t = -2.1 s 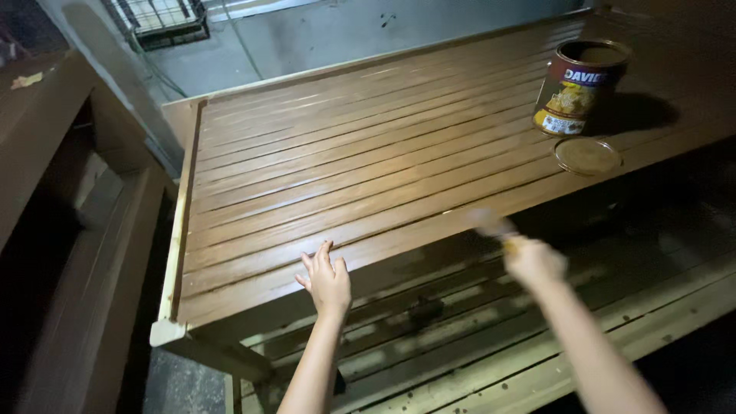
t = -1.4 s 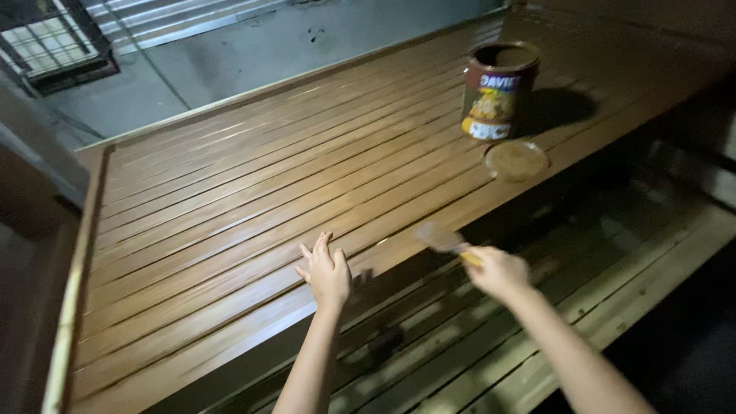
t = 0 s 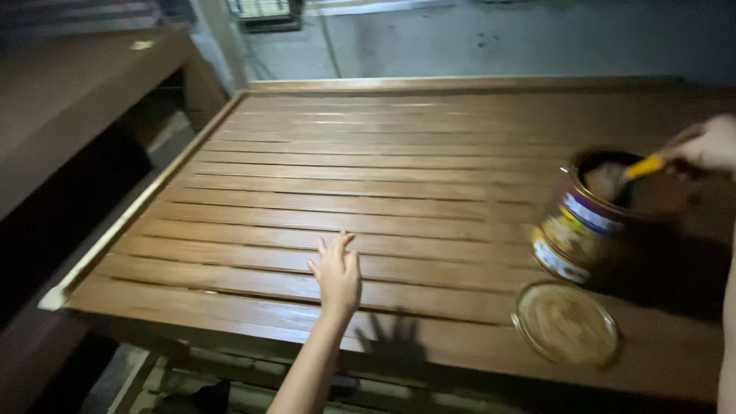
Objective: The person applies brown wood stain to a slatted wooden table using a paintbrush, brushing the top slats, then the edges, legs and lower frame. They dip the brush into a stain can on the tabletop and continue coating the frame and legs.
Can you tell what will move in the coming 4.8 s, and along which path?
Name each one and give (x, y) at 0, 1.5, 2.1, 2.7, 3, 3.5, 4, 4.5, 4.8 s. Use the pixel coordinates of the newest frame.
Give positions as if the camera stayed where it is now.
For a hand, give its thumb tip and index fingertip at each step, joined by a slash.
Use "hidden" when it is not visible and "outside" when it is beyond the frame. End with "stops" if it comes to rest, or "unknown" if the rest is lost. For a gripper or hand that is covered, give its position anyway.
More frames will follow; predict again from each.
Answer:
paintbrush with yellow handle: (623, 176) (672, 205) (281, 370) (323, 388) (317, 398) (163, 371) (327, 399) (173, 367) (303, 376)
left hand: (354, 253)/(352, 237) (300, 281)/(300, 265) (193, 315)/(204, 297) (176, 340)/(186, 321) (166, 349)/(177, 330) (101, 345)/(113, 327) (139, 349)/(149, 332) (124, 346)/(135, 329) (135, 344)/(146, 326)
right hand: (644, 150)/(644, 144) (632, 233)/(659, 228) (280, 389)/(292, 374) (322, 403)/(335, 399) (311, 406)/outside (152, 385)/(162, 389) (319, 402)/(334, 410) (170, 386)/(183, 388) (295, 387)/(310, 397)

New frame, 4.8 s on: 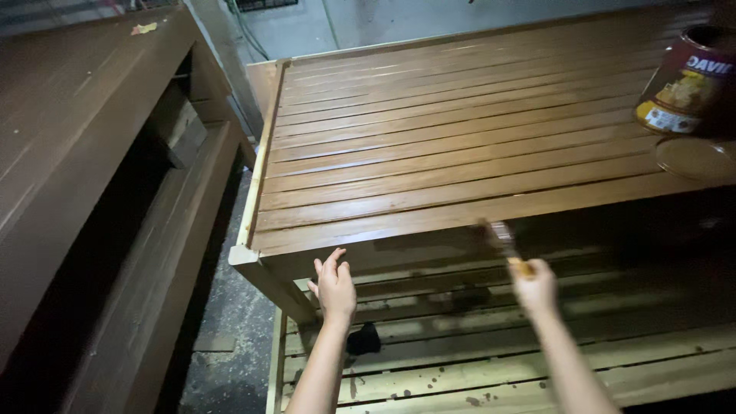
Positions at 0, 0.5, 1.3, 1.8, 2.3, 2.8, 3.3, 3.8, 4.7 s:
paintbrush with yellow handle: (507, 246) (435, 268) (507, 263) (458, 266) (441, 274) (473, 277) (438, 267) (468, 273) (463, 286)
left hand: (346, 262)/(345, 249) (346, 262)/(345, 250) (385, 268)/(383, 256) (341, 285)/(340, 272) (325, 302)/(326, 289) (339, 302)/(340, 289) (330, 301)/(330, 288) (316, 308)/(316, 296) (295, 320)/(297, 308)
right hand: (506, 255)/(518, 261) (431, 283)/(438, 288) (500, 272)/(508, 275) (459, 280)/(468, 278) (433, 283)/(441, 286) (475, 287)/(488, 289) (426, 291)/(436, 285) (470, 291)/(483, 285) (458, 297)/(471, 297)

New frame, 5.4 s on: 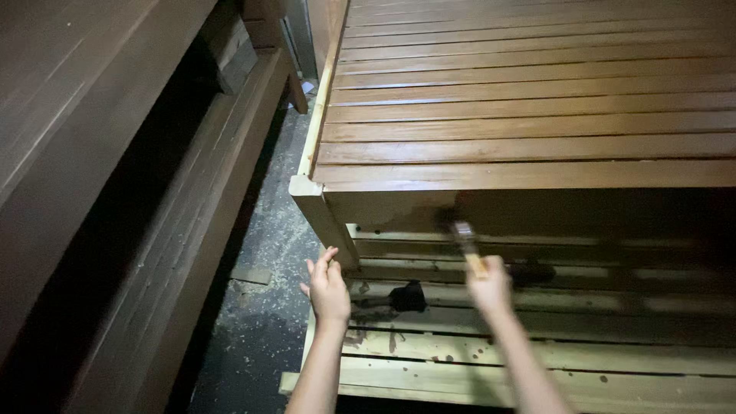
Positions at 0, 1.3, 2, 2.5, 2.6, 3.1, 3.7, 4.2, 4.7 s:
paintbrush with yellow handle: (466, 240) (475, 232) (550, 236) (391, 230) (434, 225) (462, 217) (537, 219) (377, 220) (586, 218)
left hand: (336, 264)/(338, 251) (323, 268)/(325, 254) (336, 255)/(338, 243) (323, 255)/(324, 241) (330, 252)/(332, 239) (312, 256)/(315, 242) (365, 238)/(366, 225) (313, 246)/(315, 232) (335, 238)/(336, 224)
right hand: (467, 268)/(475, 268) (463, 253)/(478, 254) (538, 257)/(552, 263) (392, 256)/(404, 253) (436, 253)/(448, 253) (450, 239)/(462, 240) (538, 239)/(557, 237) (380, 245)/(393, 238) (582, 243)/(602, 243)

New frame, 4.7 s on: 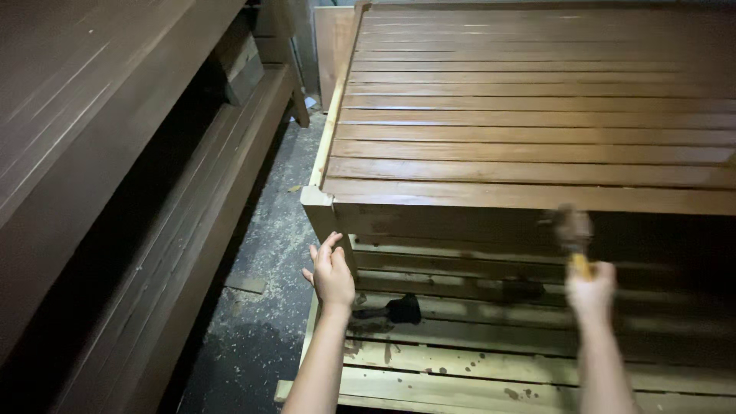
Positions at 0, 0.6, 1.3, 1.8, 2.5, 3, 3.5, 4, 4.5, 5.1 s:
paintbrush with yellow handle: (575, 241) (499, 244) (702, 252) (691, 272) (577, 278) (648, 268) (561, 276) (446, 264) (537, 271) (379, 246)
left hand: (339, 250)/(341, 237) (400, 240)/(401, 228) (518, 240)/(515, 227) (518, 247)/(515, 236) (491, 259)/(489, 247) (480, 261)/(479, 249) (419, 269)/(420, 256) (328, 283)/(330, 268) (304, 271)/(307, 258) (317, 269)/(319, 255)
right hand: (571, 265)/(590, 266) (498, 269)/(511, 272) (683, 279)/(722, 266) (684, 289)/(703, 289) (578, 301)/(584, 304) (634, 274)/(649, 275) (556, 296)/(565, 297) (438, 278)/(455, 267) (532, 285)/(549, 287) (386, 275)/(394, 273)

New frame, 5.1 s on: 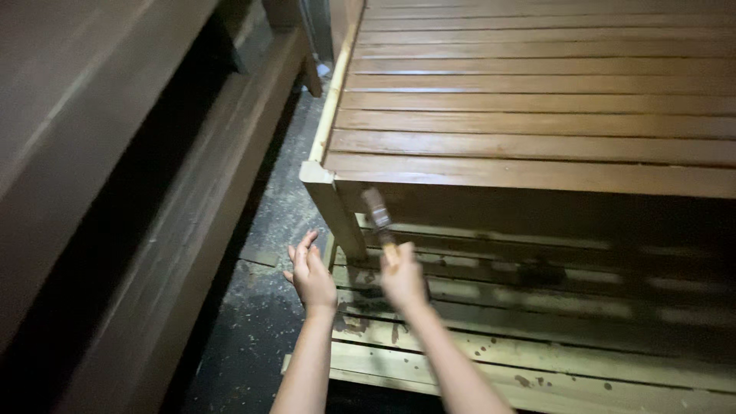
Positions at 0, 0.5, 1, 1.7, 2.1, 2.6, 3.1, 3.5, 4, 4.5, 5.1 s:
paintbrush with yellow handle: (382, 225) (590, 246) (351, 222) (363, 224) (383, 228) (390, 230) (386, 227) (383, 218) (387, 213) (375, 224) (377, 230)
left hand: (313, 249)/(317, 234) (295, 249)/(299, 235) (256, 227)/(262, 214) (262, 223)/(272, 209) (254, 225)/(264, 213) (255, 227)/(264, 216) (267, 231)/(275, 220) (271, 228)/(278, 215) (262, 223)/(271, 211) (259, 228)/(268, 218) (255, 230)/(264, 218)
right hand: (389, 257)/(398, 255) (576, 259)/(592, 270) (347, 246)/(361, 244) (360, 253)/(374, 251) (392, 249)/(406, 240) (396, 251)/(409, 250) (390, 247)/(400, 248) (388, 242)/(401, 245) (385, 241)/(400, 241) (381, 239)/(397, 229) (376, 236)/(398, 227)

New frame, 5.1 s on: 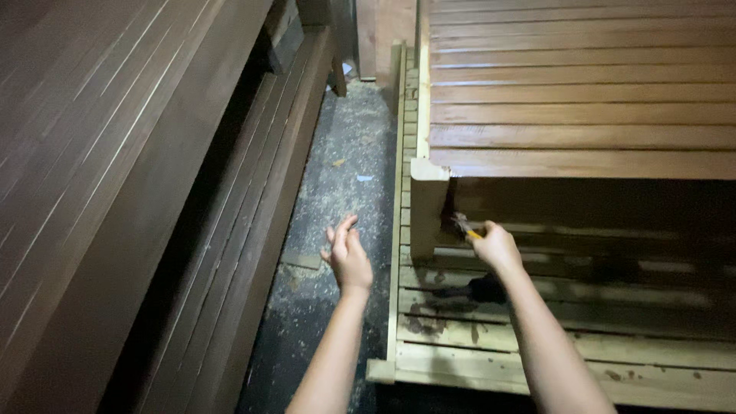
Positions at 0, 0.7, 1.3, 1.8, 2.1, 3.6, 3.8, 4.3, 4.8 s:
paintbrush with yellow handle: (462, 227) (480, 205) (495, 223) (481, 231) (480, 243) (569, 232) (569, 227) (587, 227) (506, 216)
left hand: (353, 230)/(357, 218) (341, 228)/(345, 217) (346, 230)/(351, 218) (329, 237)/(334, 224) (339, 241)/(345, 228) (353, 229)/(358, 216) (356, 231)/(362, 218) (353, 228)/(359, 215) (354, 223)/(362, 211)
right hand: (465, 233)/(483, 223) (493, 226)/(509, 216) (501, 239)/(516, 236) (464, 247)/(476, 251) (476, 263)/(495, 258) (564, 254)/(571, 257) (544, 257)/(560, 253) (567, 250)/(582, 254) (506, 253)/(518, 249)

